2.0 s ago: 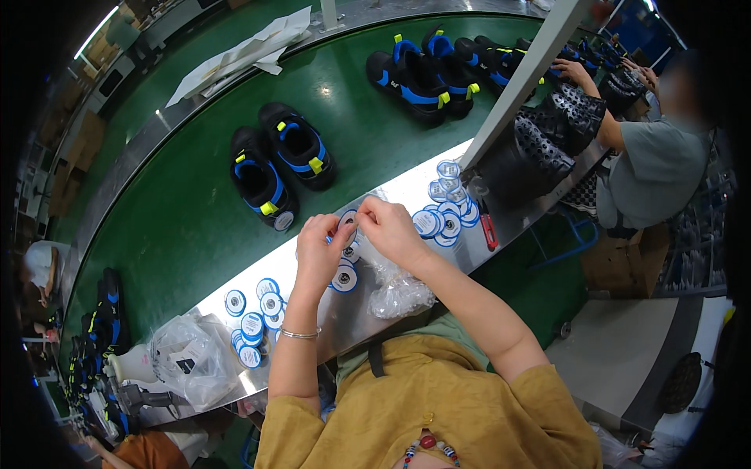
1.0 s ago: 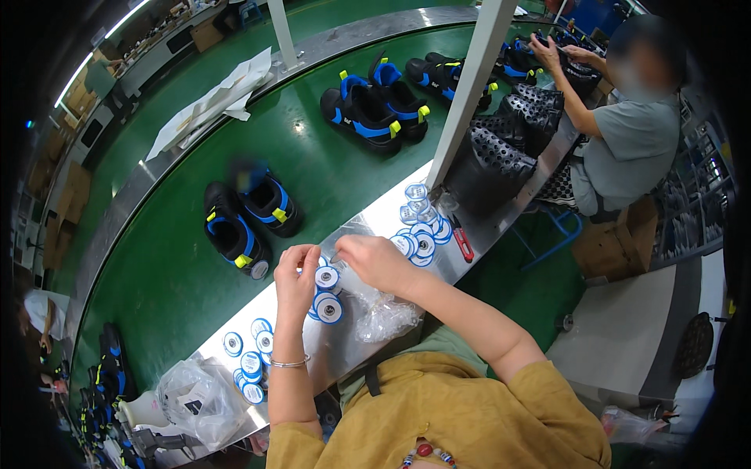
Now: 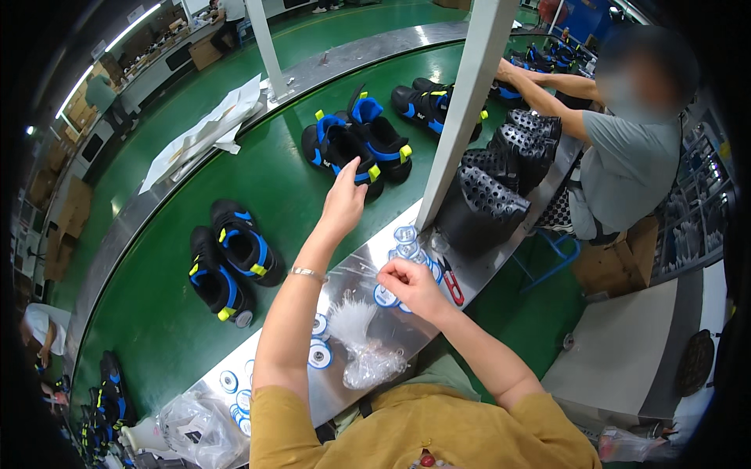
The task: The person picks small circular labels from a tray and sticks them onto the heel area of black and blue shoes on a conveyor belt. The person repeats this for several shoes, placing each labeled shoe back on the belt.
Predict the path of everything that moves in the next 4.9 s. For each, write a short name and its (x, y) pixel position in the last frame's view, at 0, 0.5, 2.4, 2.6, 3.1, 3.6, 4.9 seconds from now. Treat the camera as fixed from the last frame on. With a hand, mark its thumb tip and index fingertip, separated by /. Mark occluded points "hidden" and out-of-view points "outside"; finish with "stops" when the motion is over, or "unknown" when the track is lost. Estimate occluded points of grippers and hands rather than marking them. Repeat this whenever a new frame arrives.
black and blue shoe: (339, 152) (337, 194) (315, 201) (315, 201) (315, 201) (315, 201) (305, 219)
round blue and white label: (385, 293) (394, 254) (331, 253) (330, 253) (325, 257) (326, 258) (310, 280)
left hand: (360, 187)/(354, 163) (327, 228)/(333, 211) (323, 235)/(324, 235) (320, 237)/(321, 229) (320, 246)/(319, 226) (320, 246)/(318, 223) (288, 215)/(300, 211)
right hand: (377, 279)/(378, 281) (378, 243)/(381, 243) (331, 230)/(330, 228) (325, 231)/(329, 231) (321, 237)/(324, 235) (320, 242)/(325, 238) (318, 191)/(329, 192)

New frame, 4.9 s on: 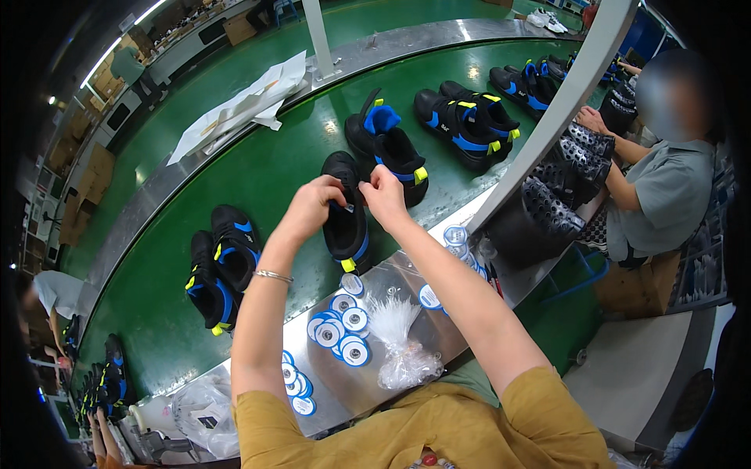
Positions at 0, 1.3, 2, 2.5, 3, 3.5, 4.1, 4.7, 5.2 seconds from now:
black and blue shoe: (345, 213) (343, 204) (331, 207) (323, 217) (309, 224) (271, 227) stops
black and blue shoe: (390, 149) (390, 149) (390, 149) (390, 149) (358, 169) (354, 194) (347, 202) (356, 218) (352, 217)
left hand: (325, 206)/(340, 203) (341, 224)/(328, 200) (343, 235)/(315, 201) (342, 241)/(326, 205) (307, 233)/(292, 215) (307, 191)/(297, 178) (331, 196)/(328, 188) (333, 209)/(334, 195) (328, 215)/(326, 209)
right hand: (360, 183)/(371, 185) (357, 226)/(354, 217) (369, 213)/(349, 199) (367, 221)/(342, 207) (379, 196)/(372, 176) (366, 220)/(369, 220) (365, 187)/(358, 181) (363, 198)/(349, 199) (346, 203)/(338, 192)

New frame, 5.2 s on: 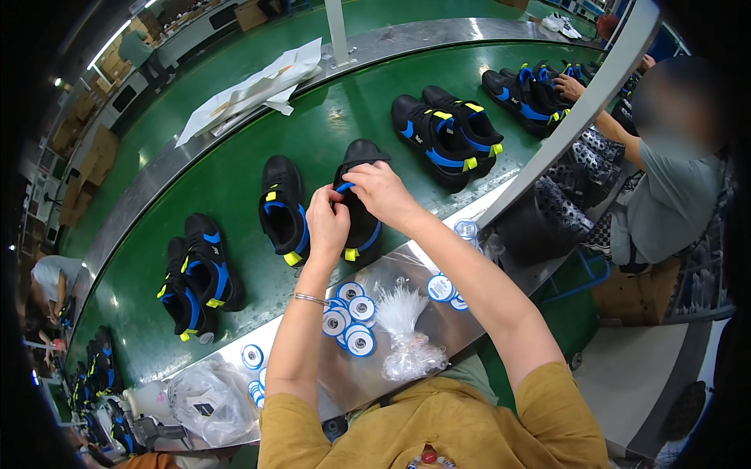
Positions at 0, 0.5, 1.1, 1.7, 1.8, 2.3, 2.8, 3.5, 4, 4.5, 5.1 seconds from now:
black and blue shoe: (361, 205) (359, 205) (342, 200) (331, 207) (331, 207) (316, 207) (299, 224) stops
round blue and white label: hidden hidden hidden hidden hidden hidden hidden (355, 286) (357, 284) (363, 285) (379, 270)
left hand: (335, 203)/(334, 196) (342, 202)/(347, 184) (320, 216)/(321, 207) (303, 222)/(300, 216) (301, 222)/(298, 216) (280, 210)/(280, 202) (291, 223)/(280, 211) (424, 336)/(421, 323) (369, 302)/(364, 284) (367, 291)/(362, 277) (377, 276)/(376, 275)
right hand: (356, 191)/(347, 180) (373, 179)/(371, 172) (366, 171)/(362, 168) (352, 218)/(348, 215) (348, 220)/(344, 217) (389, 222)/(383, 217) (387, 280)/(394, 276) (415, 218)/(408, 224) (410, 244)/(408, 247) (397, 268)/(397, 269) (388, 269)/(391, 268)

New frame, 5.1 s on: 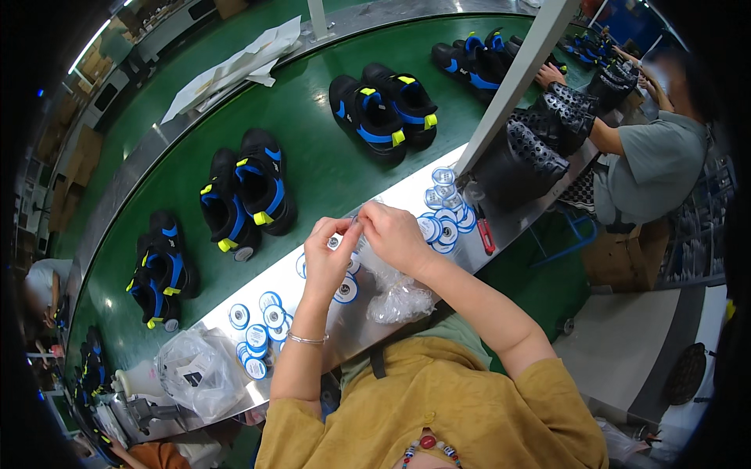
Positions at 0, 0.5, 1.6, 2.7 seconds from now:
round blue and white label: (353, 219) (364, 206) (405, 136) (390, 158)
left hand: (352, 226)/(352, 226) (357, 210)/(355, 211) (379, 149)/(380, 150) (379, 143)/(381, 146)
right hand: (363, 218)/(366, 217) (366, 211)/(363, 206) (400, 151)/(398, 150) (385, 137)/(384, 136)

